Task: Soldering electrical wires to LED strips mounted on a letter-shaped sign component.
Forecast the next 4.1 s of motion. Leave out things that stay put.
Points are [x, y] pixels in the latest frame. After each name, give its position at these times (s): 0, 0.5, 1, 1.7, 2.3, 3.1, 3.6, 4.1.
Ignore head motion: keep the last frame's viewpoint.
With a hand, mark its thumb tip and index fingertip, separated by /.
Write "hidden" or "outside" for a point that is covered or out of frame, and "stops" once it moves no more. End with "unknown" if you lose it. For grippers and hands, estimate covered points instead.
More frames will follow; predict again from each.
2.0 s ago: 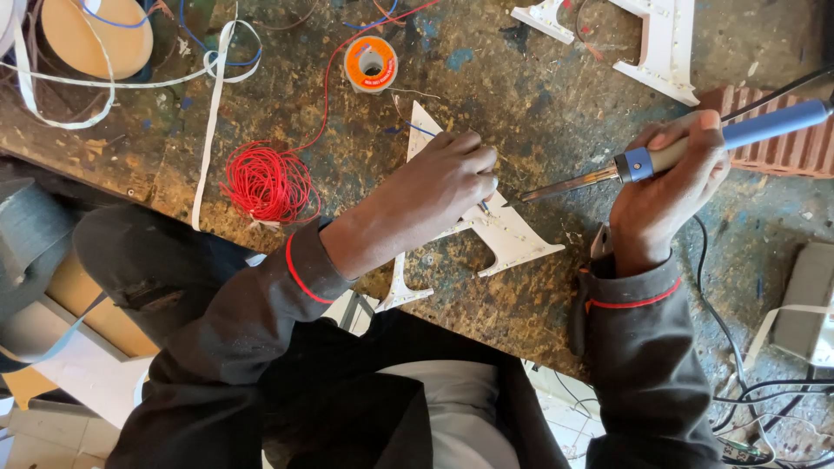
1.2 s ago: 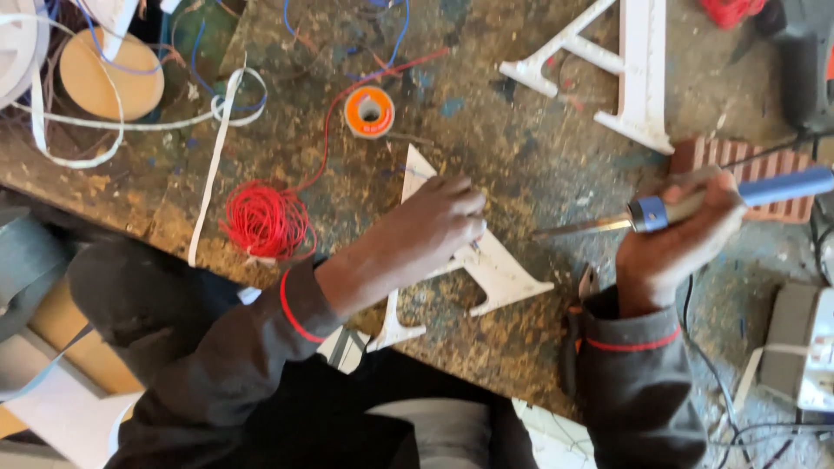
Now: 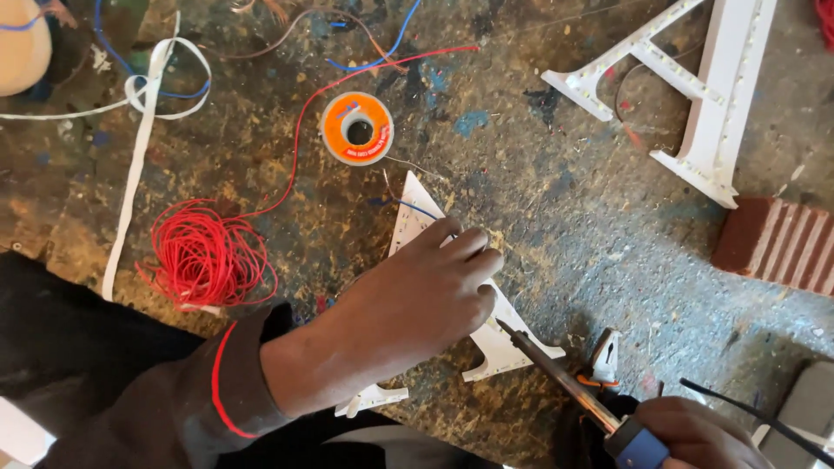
blue-handled soldering iron: [632, 442] [612, 434] [608, 431] [606, 434] [612, 440] [634, 445] [667, 435] [692, 442]
left hand: [476, 310]/[459, 313] [475, 312]/[460, 313] [475, 309]/[461, 310] [467, 308]/[460, 310] [472, 305]/[459, 312] [465, 309]/[465, 311] [469, 308]/[467, 307] [464, 324]/[456, 321]
right hand: [633, 454]/[622, 432] [612, 430]/[632, 447] [612, 440]/[632, 438] [605, 433]/[629, 444] [602, 447]/[634, 454] [641, 461]/[678, 450] [720, 447]/[704, 462] [706, 439]/outside

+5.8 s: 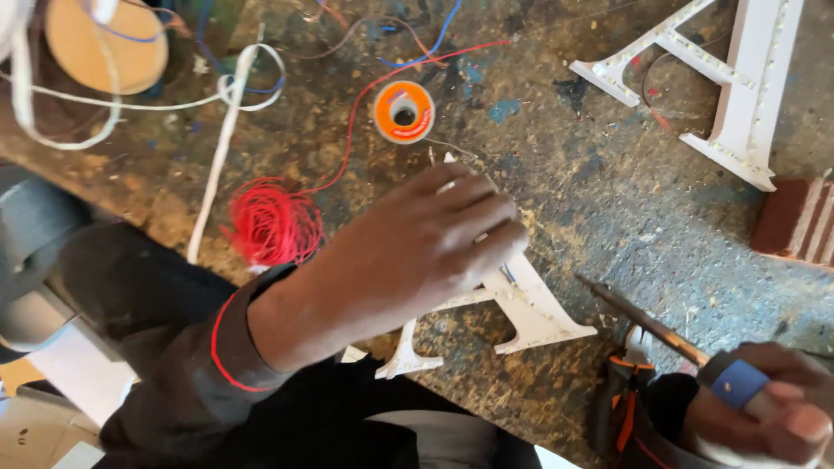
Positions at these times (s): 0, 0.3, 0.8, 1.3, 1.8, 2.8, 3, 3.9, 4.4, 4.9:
blue-handled soldering iron: hidden [757, 360] outside outside outside [812, 365] [808, 366] [755, 305] hidden hidden
coil of red wire: [274, 223] [274, 223] [274, 223] [274, 223] [274, 223] [274, 223] [274, 223] [274, 223] [274, 223] [260, 200]
left hand: [485, 253]/[511, 231] [462, 285]/[450, 288] [465, 347]/[468, 358] [509, 397]/[496, 408] [519, 439]/[492, 449] [515, 442]/[488, 451] [495, 450]/[466, 452] [318, 264]/[309, 259] [381, 91]/[370, 71] [328, 68]/[331, 37]

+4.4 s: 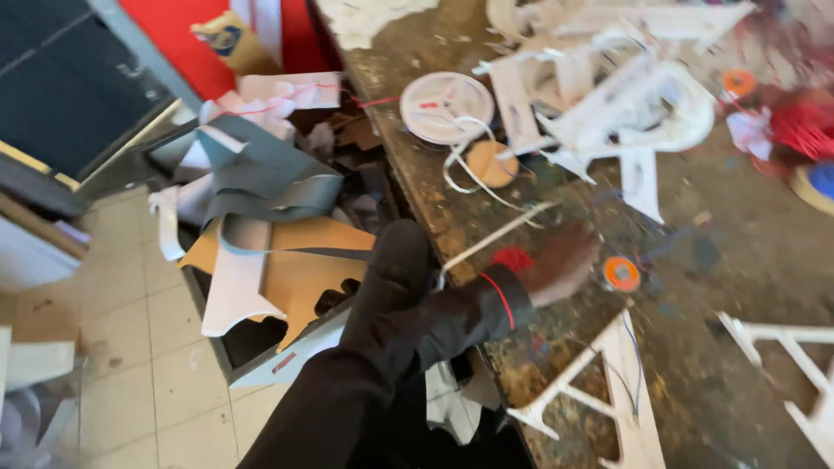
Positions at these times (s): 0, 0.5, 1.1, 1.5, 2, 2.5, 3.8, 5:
blue-handled soldering iron: hidden hidden [780, 407] [807, 422] outside outside outside outside
coil of red wire: [511, 261] [508, 262] [520, 267] [532, 267] [531, 278] [538, 278] [522, 275] [525, 281]
left hand: [590, 257]/[590, 245] [607, 230]/[611, 221] [636, 255]/[645, 255] [615, 313]/[651, 302] [549, 196]/[568, 185] [592, 216]/[595, 218] [557, 366]/[560, 375] [560, 424]/[570, 412]
right hand: [828, 403]/[806, 419] [769, 302]/[771, 325] [768, 411]/[777, 405] [794, 442]/[799, 443] outside outside [643, 426]/[630, 418] [580, 457]/[579, 451]

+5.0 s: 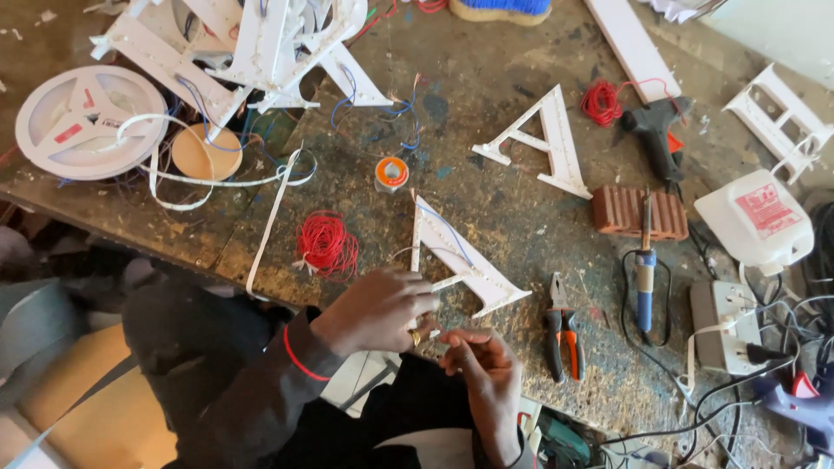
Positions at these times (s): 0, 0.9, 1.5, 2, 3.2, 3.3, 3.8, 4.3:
orange and black pliers: [560, 322] [558, 321] [563, 335] [454, 350] [455, 325] [456, 326] [456, 328] [536, 336]
left hand: [428, 329]/[429, 313] [377, 270]/[420, 244] [424, 286]/[417, 277] [430, 292]/[427, 288] [430, 304]/[429, 296] [431, 304]/[429, 295] [435, 311]/[433, 307] [421, 279]/[431, 274]
right hand: [452, 342]/[450, 338] [542, 348]/[563, 345] [575, 356]/[564, 360] [441, 370]/[427, 372] [438, 354]/[420, 347] [439, 353]/[423, 348] [444, 352]/[441, 364] [525, 352]/[533, 362]

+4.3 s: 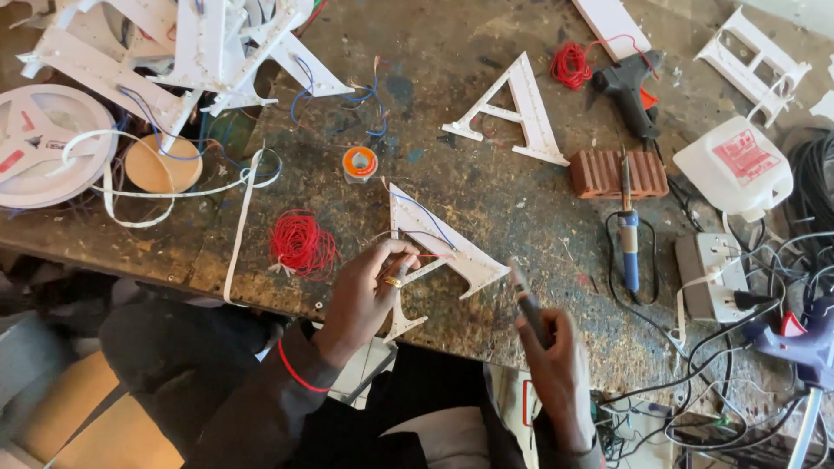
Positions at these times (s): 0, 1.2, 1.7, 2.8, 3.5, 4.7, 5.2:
orange and black pliers: [528, 304] [565, 269] [565, 269] [562, 288] [495, 305] [470, 336] [475, 337]
coil of red wire: [301, 242] [323, 217] [333, 209] [309, 228] [297, 244] stops
left hand: [404, 261]/[413, 254] [424, 266]/[453, 256] [450, 240]/[456, 239] [442, 254]/[443, 254] [444, 277]/[444, 270] [442, 289]/[451, 288] [457, 303]/[462, 306]
right hand: [519, 320]/[528, 329] [494, 267]/[493, 258] [487, 269]/[489, 261] [541, 320]/[565, 319] [504, 346]/[483, 313] [459, 364]/[453, 354] [462, 360]/[451, 373]

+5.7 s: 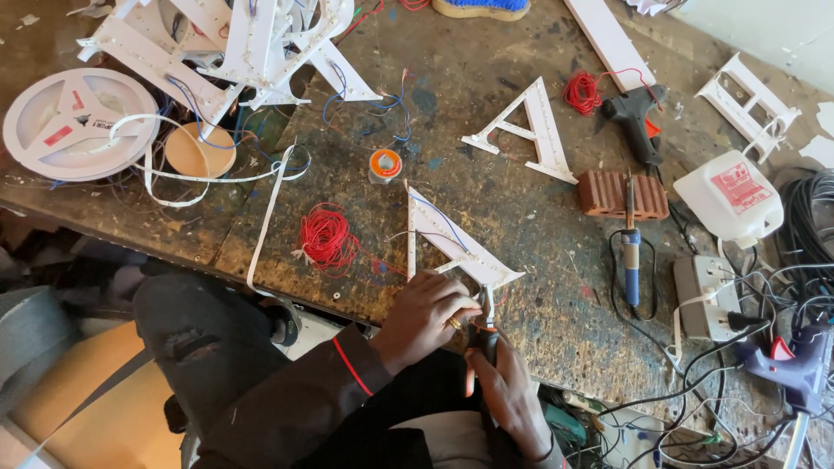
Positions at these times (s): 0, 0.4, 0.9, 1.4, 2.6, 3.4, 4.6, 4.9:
orange and black pliers: [485, 334] [487, 333] [497, 332] [430, 330] [387, 288] [390, 290] [458, 170] [448, 184]
coil of red wire: [327, 236] [326, 237] [328, 240] [325, 236] [318, 227] [318, 228] [381, 210] [381, 210]
left hand: [470, 302]/[475, 308] [474, 307]/[476, 309] [440, 262]/[442, 259] [402, 240]/[405, 235] [360, 222]/[369, 223] [364, 225]/[373, 223] [320, 194]/[328, 194] [383, 237]/[384, 233]
right hand: [470, 351]/[471, 354] [470, 344]/[469, 354] [482, 347]/[465, 335] [422, 336]/[400, 343] [379, 295]/[361, 299] [378, 300]/[359, 289] [444, 185]/[460, 172] [440, 197]/[455, 175]

